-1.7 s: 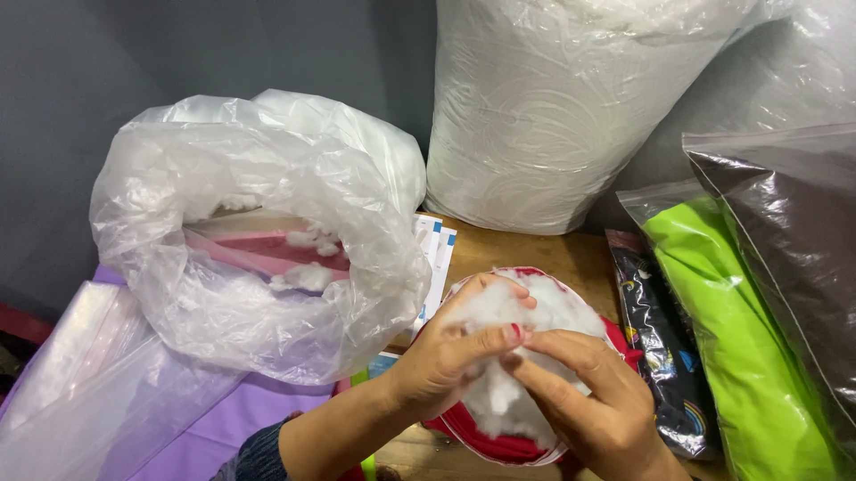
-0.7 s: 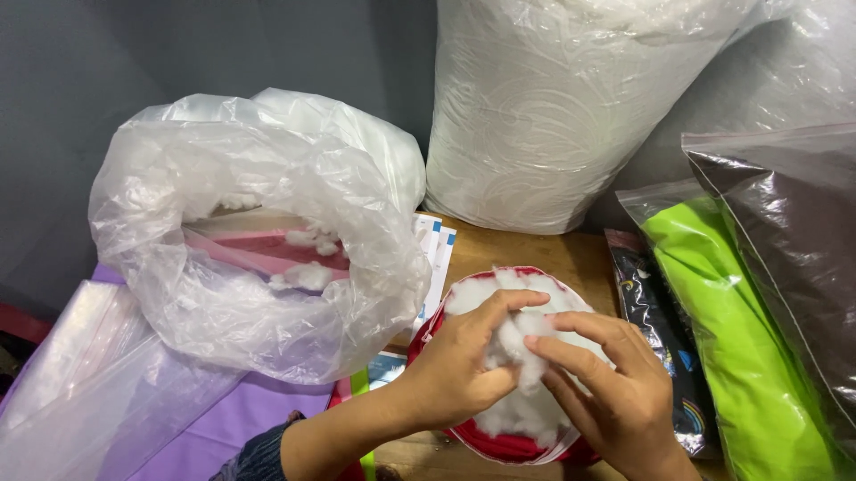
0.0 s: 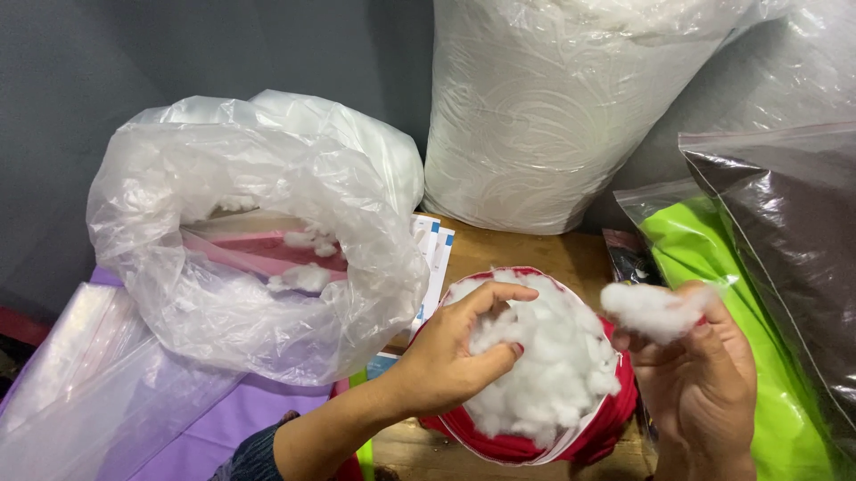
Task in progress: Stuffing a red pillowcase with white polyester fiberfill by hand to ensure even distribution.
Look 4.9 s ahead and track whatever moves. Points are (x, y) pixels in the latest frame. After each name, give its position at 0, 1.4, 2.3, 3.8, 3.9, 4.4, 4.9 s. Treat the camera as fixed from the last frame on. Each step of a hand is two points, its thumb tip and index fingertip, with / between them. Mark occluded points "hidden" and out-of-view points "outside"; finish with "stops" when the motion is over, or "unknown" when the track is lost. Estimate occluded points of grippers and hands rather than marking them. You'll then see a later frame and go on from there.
handful of white fiberfill: (498, 331) (504, 332) (513, 345) (506, 349) (503, 349) (502, 351) (536, 325)
left hand: (512, 347)/(534, 301) (515, 350)/(533, 331) (520, 371)/(536, 322) (510, 305)/(510, 312) (503, 297)/(503, 308) (483, 287)/(487, 325) (531, 360)/(516, 310)
right hand: (690, 328)/(673, 302) (650, 351)/(610, 328) (583, 348)/(573, 343) (536, 390)/(560, 340) (519, 397)/(550, 336) (533, 368)/(539, 339) (562, 347)/(589, 323)

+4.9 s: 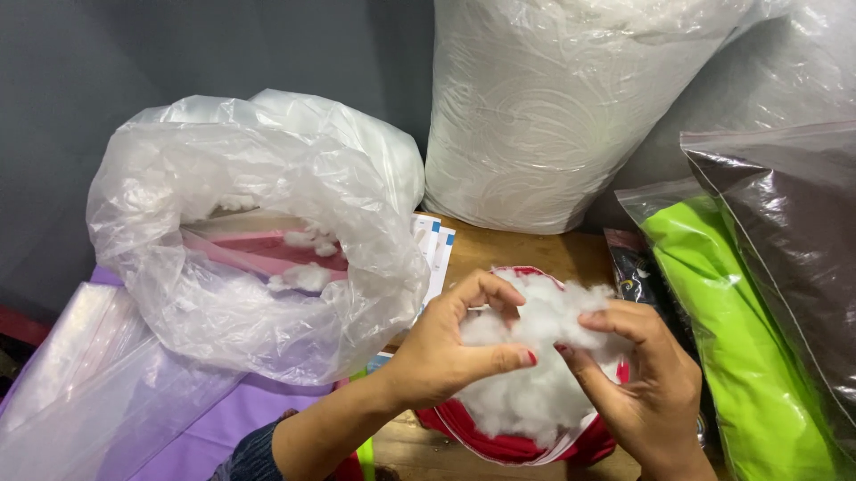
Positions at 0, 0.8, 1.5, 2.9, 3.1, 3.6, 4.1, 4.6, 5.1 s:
handful of white fiberfill: (538, 325) (533, 348) (529, 330) (530, 332) (528, 348) (520, 350) (520, 350) (508, 331) (497, 332)
left hand: (532, 360)/(518, 310) (533, 357)/(540, 339) (526, 343)/(516, 329) (528, 363)/(504, 330) (532, 367)/(526, 344) (494, 329)/(498, 298) (491, 379)/(497, 350) (504, 350)/(515, 301) (500, 352)/(534, 279)
right hand: (564, 347)/(591, 323) (561, 371)/(553, 346) (569, 354)/(570, 348) (632, 336)/(647, 323) (568, 385)/(568, 340) (586, 367)/(582, 318) (516, 408)/(511, 317) (526, 378)/(510, 301) (552, 382)/(557, 310)

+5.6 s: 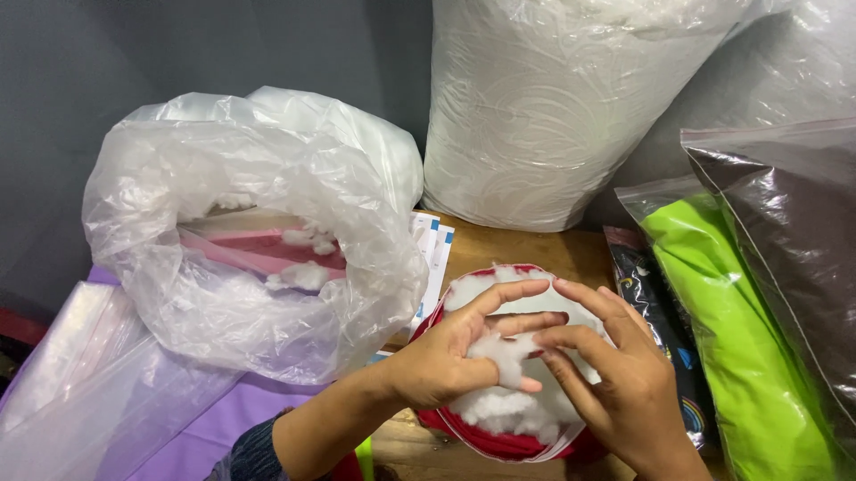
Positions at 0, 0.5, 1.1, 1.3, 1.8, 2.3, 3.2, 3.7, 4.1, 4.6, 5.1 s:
handful of white fiberfill: (506, 355) (500, 328) (513, 354) (510, 360) (548, 323) (537, 320) (544, 349) (546, 338) (579, 344) (548, 345) (644, 339)
left hand: (508, 377)/(551, 287) (516, 337)/(540, 299) (497, 387)/(542, 301) (495, 389)/(542, 301) (538, 360)/(535, 328) (510, 307)/(517, 324) (531, 345)/(539, 336) (514, 319)/(513, 328) (511, 312)/(512, 309) (528, 347)/(523, 347) (502, 309)/(507, 298)
right hand: (550, 349)/(544, 340) (614, 325)/(608, 327) (563, 356)/(540, 344) (530, 373)/(527, 363) (570, 348)/(598, 313) (574, 353)/(605, 297) (559, 364)/(541, 335) (579, 353)/(568, 341) (632, 366)/(630, 354) (571, 348)/(564, 350) (676, 337)/(675, 330)

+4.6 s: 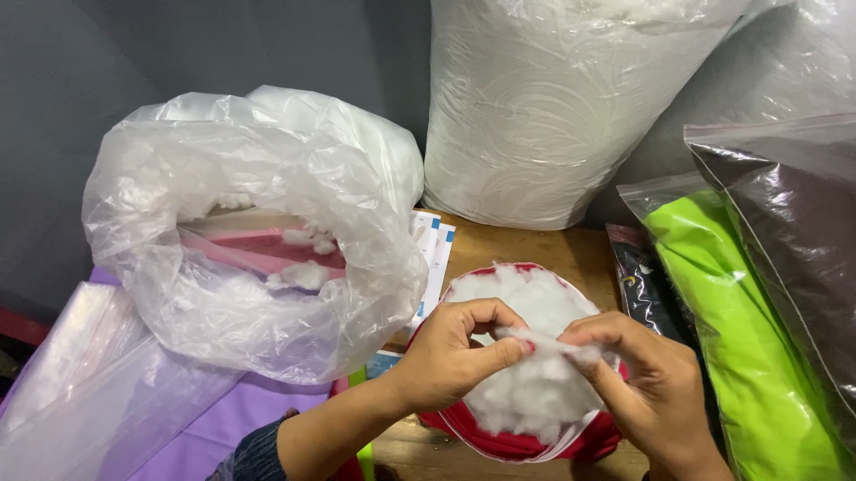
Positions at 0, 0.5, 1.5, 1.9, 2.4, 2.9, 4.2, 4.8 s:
handful of white fiberfill: (548, 345) (646, 337) (508, 341) (483, 357) (524, 331) (542, 345) hidden hidden
left hand: (528, 346)/(524, 346) (502, 308)/(507, 297) (511, 318)/(520, 282) (493, 296)/(500, 297) (520, 356)/(521, 308) (521, 338)/(519, 338) (520, 375)/(516, 322) (521, 358)/(515, 332)
right hand: (571, 348)/(565, 350) (679, 336)/(678, 329) (530, 364)/(528, 305) (505, 419)/(509, 349) (552, 345)/(549, 344) (577, 347)/(569, 363) (527, 381)/(517, 326) (525, 358)/(522, 316)

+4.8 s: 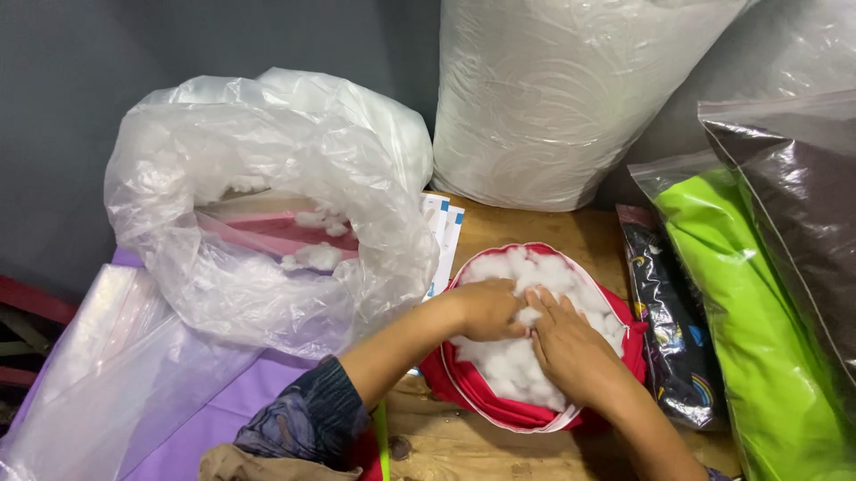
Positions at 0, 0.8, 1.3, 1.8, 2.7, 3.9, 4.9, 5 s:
small white fiberfill clump: (316, 258) (316, 258) (316, 258) (316, 258) (316, 258) hidden (440, 312) (502, 316)
left hand: (530, 334)/(524, 309) (477, 319)/(523, 277) (557, 389)/(546, 265) (519, 382)/(519, 290) (526, 328)/(525, 282) (339, 268)/(342, 234) (414, 313)/(390, 332) (475, 308)/(444, 325)
right hand: (534, 333)/(531, 294) (535, 350)/(539, 339) (550, 332)/(557, 269) (512, 364)/(522, 293) (542, 312)/(548, 268) (355, 325)/(336, 280) (477, 318)/(462, 306) (531, 321)/(518, 320)

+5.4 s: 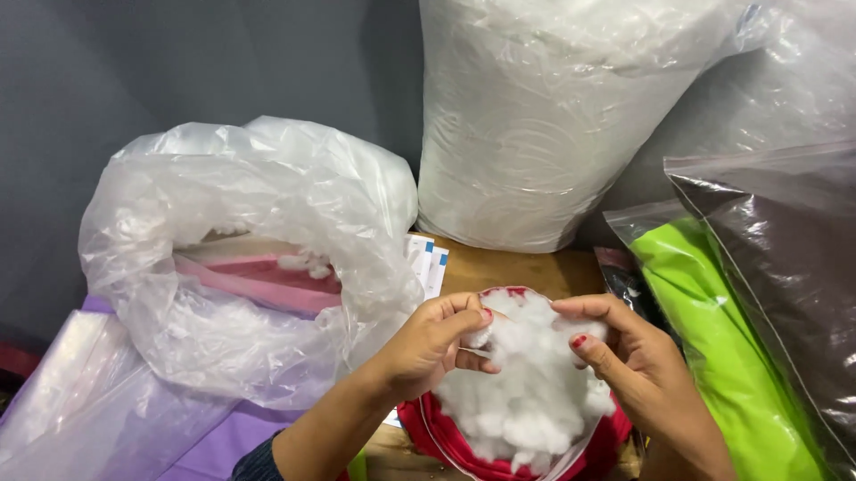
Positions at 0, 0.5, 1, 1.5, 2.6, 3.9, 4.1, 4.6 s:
small white fiberfill clump: (538, 327) (519, 334) (568, 322) (706, 330) (619, 340) (533, 364) (536, 365) (544, 366)
left hand: (491, 316)/(461, 331) (523, 367)/(509, 344) (500, 336)/(491, 320) (474, 312)/(463, 305) (510, 356)/(501, 344) (530, 387)/(519, 357) (521, 369)/(529, 352) (521, 372)/(521, 339)
right hand: (577, 339)/(555, 309) (535, 361)/(530, 336) (603, 343)/(596, 344) (710, 352)/(715, 345) (593, 329)/(576, 314) (553, 378)/(553, 317) (555, 376)/(554, 319) (538, 396)/(544, 325)

